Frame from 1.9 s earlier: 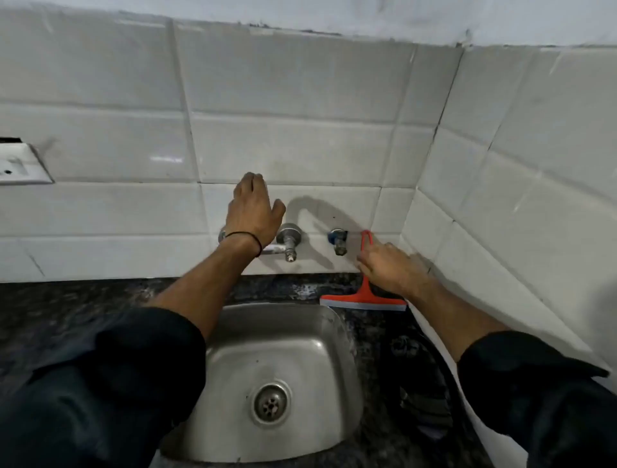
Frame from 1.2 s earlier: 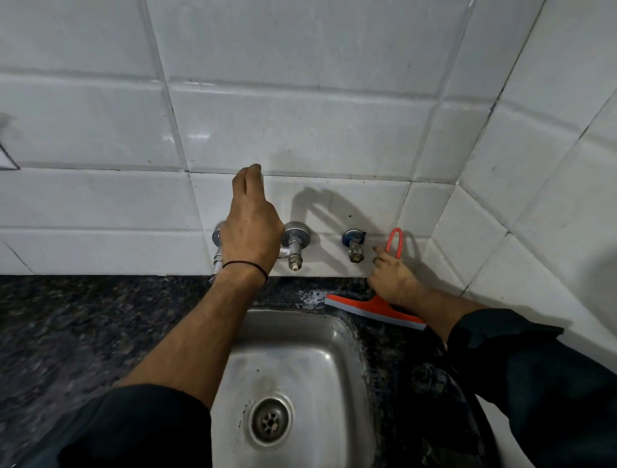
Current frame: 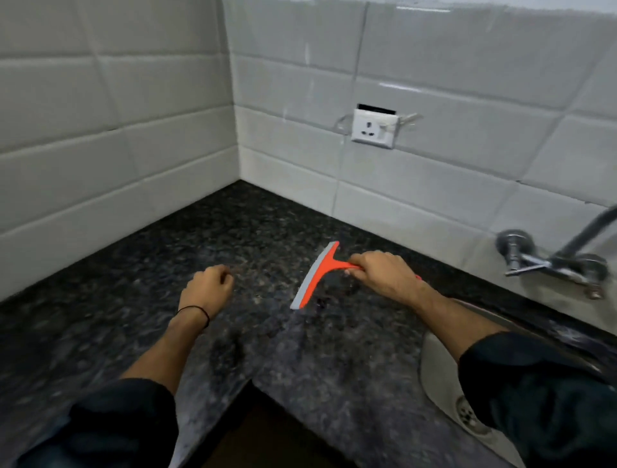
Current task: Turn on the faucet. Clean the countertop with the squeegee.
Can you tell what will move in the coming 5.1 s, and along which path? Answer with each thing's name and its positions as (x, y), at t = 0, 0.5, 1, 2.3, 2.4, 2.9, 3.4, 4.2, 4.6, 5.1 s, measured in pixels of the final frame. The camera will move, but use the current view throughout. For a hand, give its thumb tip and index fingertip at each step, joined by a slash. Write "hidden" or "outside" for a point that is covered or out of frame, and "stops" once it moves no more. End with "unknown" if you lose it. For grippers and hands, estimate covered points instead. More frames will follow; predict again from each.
orange squeegee with grey blade: (328, 265) (249, 189) (225, 183) (306, 222) (305, 218) (203, 195) (199, 207) (224, 213) (128, 226) (197, 252)
left hand: (227, 274)/(233, 279) (195, 252)/(195, 256) (216, 246)/(202, 223) (220, 253)/(204, 237) (215, 256)/(199, 239) (194, 276)/(157, 256) (194, 277)/(158, 254) (176, 291)/(123, 282) (176, 312)/(115, 300) (176, 310)/(115, 297)
right hand: (345, 271)/(349, 268) (277, 218)/(267, 195) (244, 185)/(232, 179) (319, 222)/(314, 222) (318, 216)/(314, 218) (222, 199)/(213, 200) (217, 204)/(213, 201) (242, 213)/(231, 217) (150, 220)/(144, 219) (217, 247)/(204, 253)

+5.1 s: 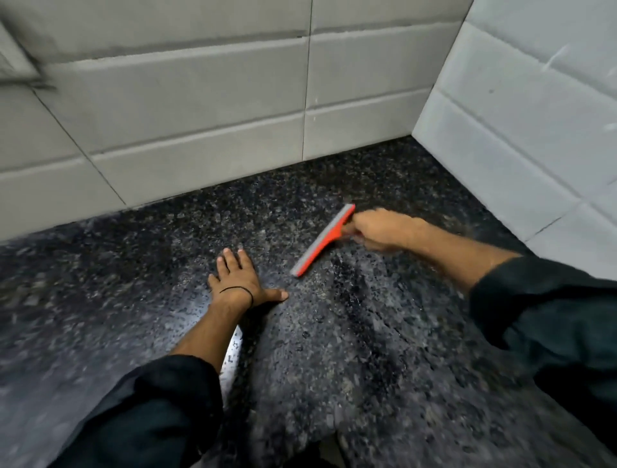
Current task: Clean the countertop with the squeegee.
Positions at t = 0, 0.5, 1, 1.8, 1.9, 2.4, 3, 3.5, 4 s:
orange squeegee with grey blade: (334, 234) (443, 307) (255, 243) (457, 392) (461, 396) (440, 260) (412, 217) (523, 330) (475, 213)
left hand: (289, 295)/(239, 248) (311, 341)/(272, 296) (276, 376)/(202, 322) (358, 392)/(311, 323) (375, 405)/(333, 335) (371, 335)/(341, 306) (373, 338)/(347, 270) (388, 337)/(361, 274) (405, 328)/(383, 263)
right hand: (358, 239)/(339, 236) (483, 316)/(447, 304) (283, 248)/(267, 238) (530, 404)/(461, 385) (536, 404)/(464, 383) (486, 283)/(444, 258) (431, 227)/(425, 218) (565, 357)/(524, 326) (495, 239)/(477, 227)

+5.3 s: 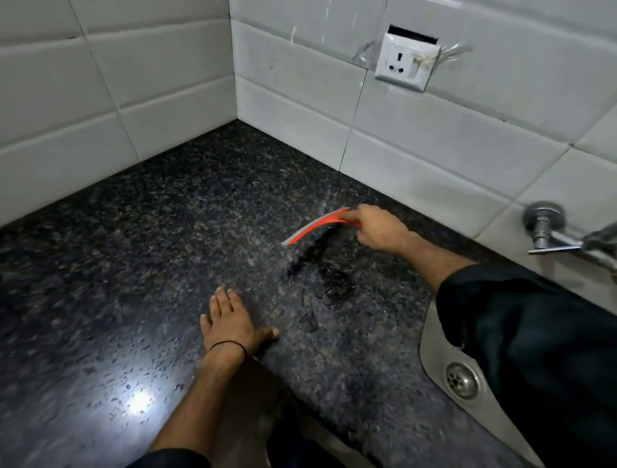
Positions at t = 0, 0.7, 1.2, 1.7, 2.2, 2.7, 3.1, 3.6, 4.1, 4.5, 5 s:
orange squeegee with grey blade: (329, 219) (291, 277) (368, 295) (391, 267) (255, 211) (329, 236) (428, 271) (363, 196) (377, 212) (449, 274) (441, 267)
left hand: (277, 326)/(227, 286) (270, 358)/(224, 295) (290, 345)/(249, 292) (309, 340)/(270, 310) (291, 327)/(238, 280) (290, 326)/(238, 279) (316, 314)/(284, 268) (356, 315)/(324, 261) (355, 316)/(325, 259) (362, 311)/(327, 267) (368, 320)/(332, 284)
right hand: (361, 235)/(333, 221) (321, 269)/(292, 273) (395, 285)/(369, 287) (427, 258)/(394, 257) (281, 210)/(262, 210) (349, 232)/(335, 232) (447, 273)/(427, 270) (382, 209)/(368, 201) (397, 208)/(392, 210) (475, 278)/(469, 276) (476, 279)/(456, 276)

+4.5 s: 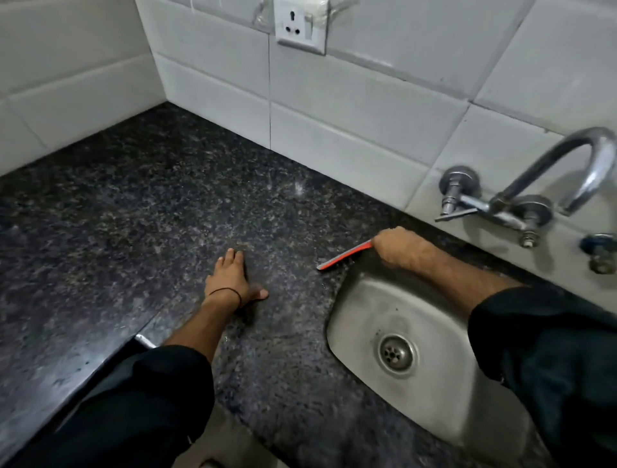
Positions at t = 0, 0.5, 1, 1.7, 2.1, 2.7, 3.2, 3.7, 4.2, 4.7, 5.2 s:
orange squeegee with grey blade: (359, 248) (341, 240) (317, 254) (304, 294) (161, 321) (398, 357) (421, 357) (462, 364) (480, 352) (547, 339) outside
left hand: (269, 292)/(237, 249) (270, 301)/(237, 266) (265, 310)/(221, 270) (187, 311)/(169, 289) (117, 365)/(114, 328) (185, 360)/(179, 321) (266, 369)/(254, 327) (257, 361)/(254, 349) (343, 343)/(347, 332) (483, 289)/(486, 276) (530, 274)/(552, 229)
right hand: (381, 249)/(380, 248) (374, 250)/(359, 249) (335, 265)/(325, 258) (335, 309)/(309, 292) (177, 318)/(165, 319) (398, 353)/(401, 337) (429, 363)/(425, 350) (481, 387)/(468, 363) (490, 375)/(473, 343) (572, 344)/(559, 341) outside

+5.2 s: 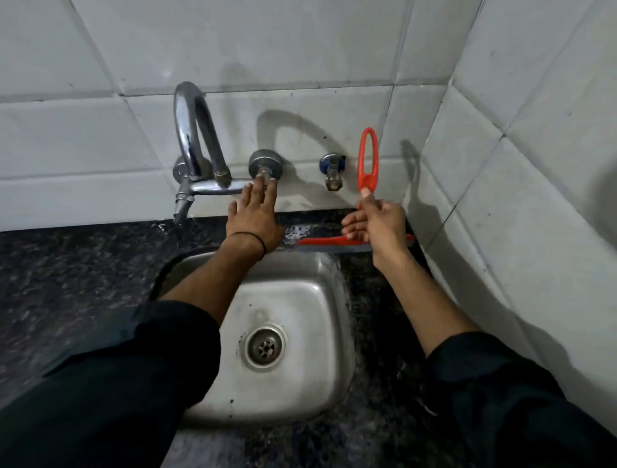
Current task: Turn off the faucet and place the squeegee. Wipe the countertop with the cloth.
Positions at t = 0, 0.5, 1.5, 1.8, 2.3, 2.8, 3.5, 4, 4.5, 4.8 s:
dark checkered cloth: hidden hidden (421, 335) (424, 339) (399, 331) outside outside outside outside outside
left hand: (279, 224)/(272, 176) (279, 226)/(271, 175) (369, 364)/(363, 325) (363, 360)/(364, 323) (278, 353)/(289, 351) outside outside outside outside outside
right hand: (366, 190)/(353, 210) (368, 199)/(359, 215) (390, 345)/(400, 314) (404, 343)/(398, 309) (398, 316)/(391, 294) (19, 405)/outside outside outside outside outside

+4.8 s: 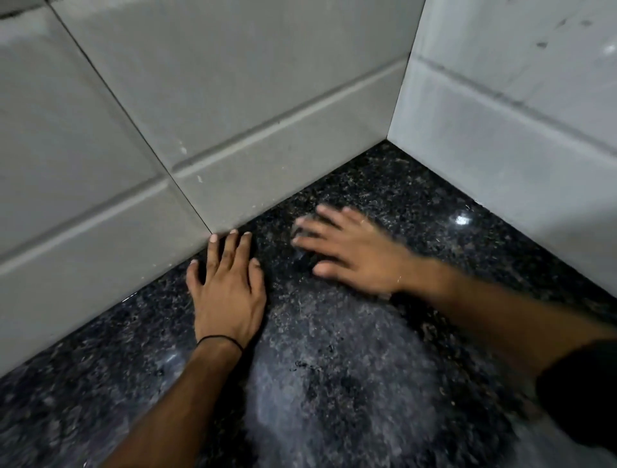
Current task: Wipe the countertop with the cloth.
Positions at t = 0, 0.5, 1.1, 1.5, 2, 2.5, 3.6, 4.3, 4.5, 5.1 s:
dark checkered cloth: (330, 251) (318, 230) (361, 192) (328, 271) (387, 306) (439, 266) (174, 347) (92, 398) (153, 385) (80, 454)
left hand: (254, 262)/(246, 234) (257, 264)/(250, 231) (260, 263)/(253, 230) (259, 262)/(252, 231) (259, 263)/(253, 234) (218, 339)/(209, 303) (118, 379)/(107, 341) (115, 394)/(89, 348) (188, 371)/(170, 330) (133, 442)/(105, 392)
right hand: (318, 266)/(298, 235) (309, 242)/(291, 216) (344, 201)/(334, 174) (317, 292)/(300, 255) (387, 330)/(368, 284) (426, 269)/(423, 233) (171, 324)/(167, 278) (296, 328)/(299, 286) (296, 329)/(299, 289) (297, 329)/(297, 292)

